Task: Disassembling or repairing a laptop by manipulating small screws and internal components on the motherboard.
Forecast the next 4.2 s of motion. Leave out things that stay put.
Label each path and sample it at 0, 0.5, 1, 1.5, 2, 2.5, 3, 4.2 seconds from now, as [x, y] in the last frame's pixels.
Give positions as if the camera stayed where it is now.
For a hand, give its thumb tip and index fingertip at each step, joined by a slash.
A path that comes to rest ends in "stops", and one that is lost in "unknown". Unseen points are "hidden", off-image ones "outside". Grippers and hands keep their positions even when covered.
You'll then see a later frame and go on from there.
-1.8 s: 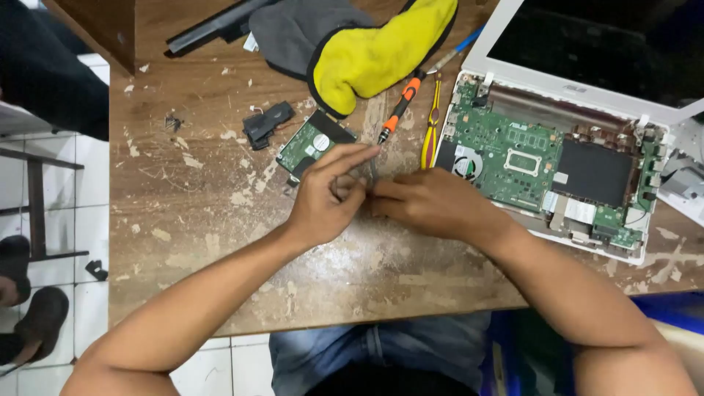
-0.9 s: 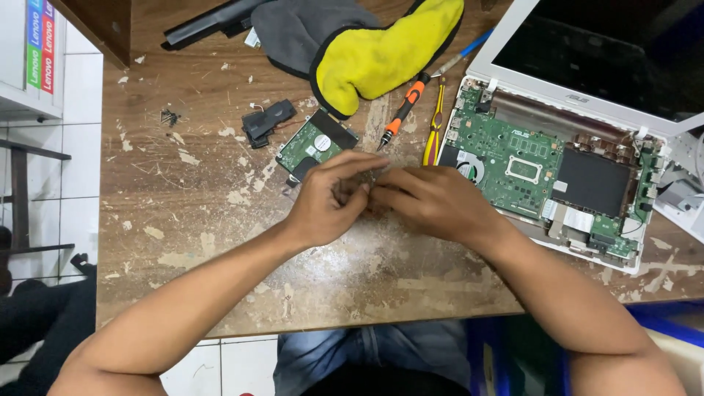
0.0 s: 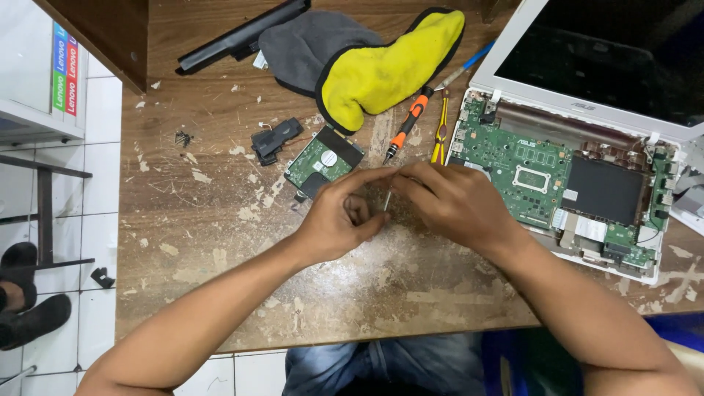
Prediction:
right hand: [409, 184]/[399, 183] [396, 192]/[393, 190] [398, 190]/[395, 189] [401, 187]/[397, 186] [404, 182]/[398, 185] [398, 192]/[392, 189] [398, 195]/[390, 192] [398, 188]/[395, 185]

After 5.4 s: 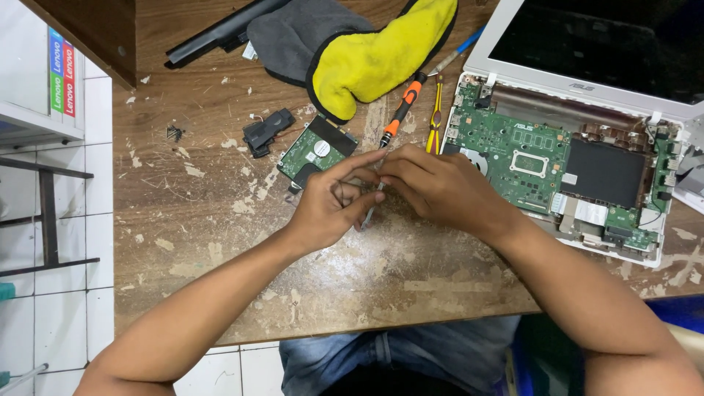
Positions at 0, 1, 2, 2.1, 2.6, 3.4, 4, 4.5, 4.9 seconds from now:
left hand: [380, 197]/[381, 153] [380, 197]/[382, 152] [383, 201]/[381, 154] [384, 202]/[381, 153] [386, 203]/[380, 150] [385, 208]/[384, 178] [383, 199]/[384, 180] [378, 191]/[386, 172] [381, 194]/[385, 178]

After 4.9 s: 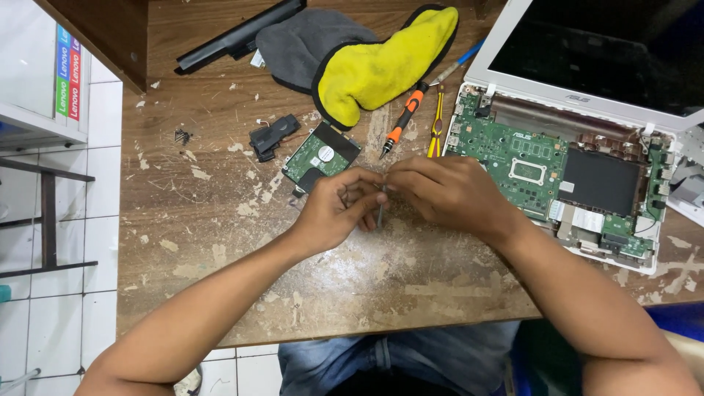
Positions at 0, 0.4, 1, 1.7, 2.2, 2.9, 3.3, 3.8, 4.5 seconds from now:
right hand: [395, 181]/[391, 186] [392, 186]/[387, 189] [386, 197]/[388, 189] [391, 194]/[392, 190] [393, 181]/[391, 177] [393, 181]/[393, 179] [386, 191]/[383, 189] stops

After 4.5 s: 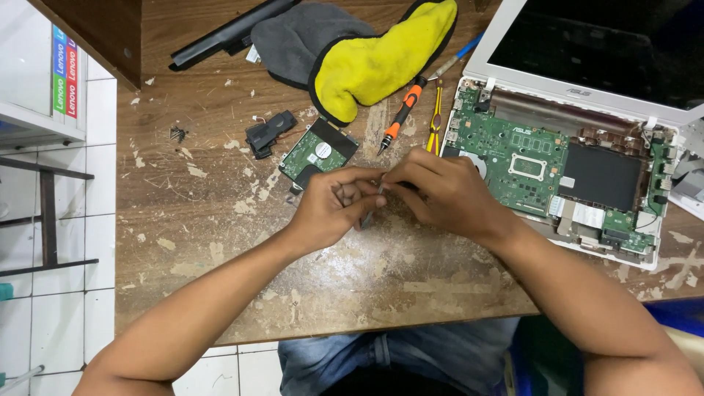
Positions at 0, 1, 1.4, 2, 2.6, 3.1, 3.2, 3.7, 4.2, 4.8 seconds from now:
small black pry tool: [406, 186] hidden hidden hidden hidden hidden hidden [391, 175] [390, 177] [388, 183]
left hand: [383, 201]/[385, 173] [383, 204]/[383, 164] [385, 200]/[384, 158] [388, 201]/[389, 167] [385, 200]/[386, 165] [384, 203]/[384, 164] [385, 204]/[385, 166] [387, 203]/[383, 168] [384, 203]/[382, 162] [383, 206]/[384, 160]

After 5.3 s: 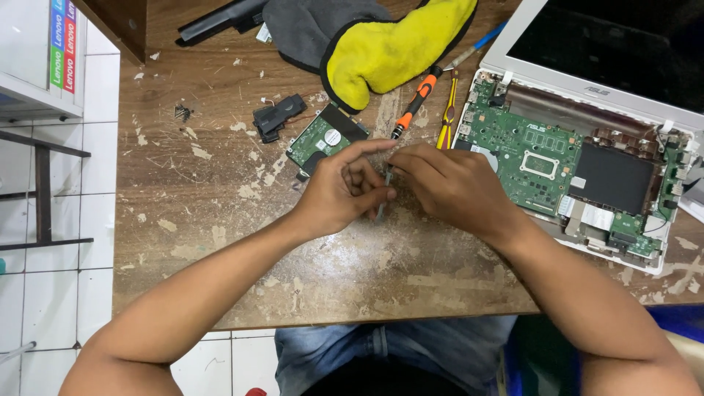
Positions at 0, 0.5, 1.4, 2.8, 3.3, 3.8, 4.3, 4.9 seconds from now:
thin gray metal strip: [384, 194] [387, 191] [387, 186] [381, 190] [391, 187] [391, 184] [387, 178] [377, 170]
left hand: [394, 197]/[395, 145] [395, 198]/[397, 146] [391, 192]/[387, 159] [387, 176]/[390, 169] [388, 178]/[392, 173] [386, 178]/[391, 174] [381, 170]/[385, 166] [361, 154]/[367, 152]
right hand: [404, 166]/[396, 163] [411, 155]/[405, 153] [403, 164]/[397, 164] [395, 185]/[392, 181] [397, 181]/[391, 178] [400, 169]/[397, 166] [395, 184]/[388, 183] [394, 188]/[393, 185]

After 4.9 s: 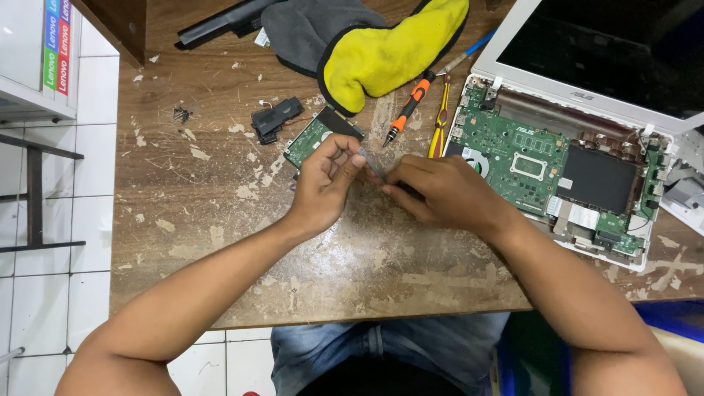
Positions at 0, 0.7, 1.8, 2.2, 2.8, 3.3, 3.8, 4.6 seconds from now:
thin gray metal strip: [372, 171] [379, 171] [374, 171] [373, 176] [384, 189] [379, 186] [351, 179] [383, 176]
small black pry tool: [409, 190] [410, 188] [405, 197] [407, 208] [404, 180] [401, 175] [379, 166] hidden
left hand: [357, 155]/[363, 153] [369, 167]/[372, 162] [365, 160]/[371, 157] [361, 156]/[366, 154] [378, 174]/[382, 174] [377, 172]/[378, 166] [347, 155]/[350, 152] [385, 177]/[381, 146]
right hand: [388, 188]/[388, 186] [388, 193]/[383, 186] [384, 198]/[383, 194] [387, 211]/[384, 209] [388, 183]/[384, 175] [387, 183]/[384, 169] [363, 164]/[364, 161] [402, 160]/[388, 152]

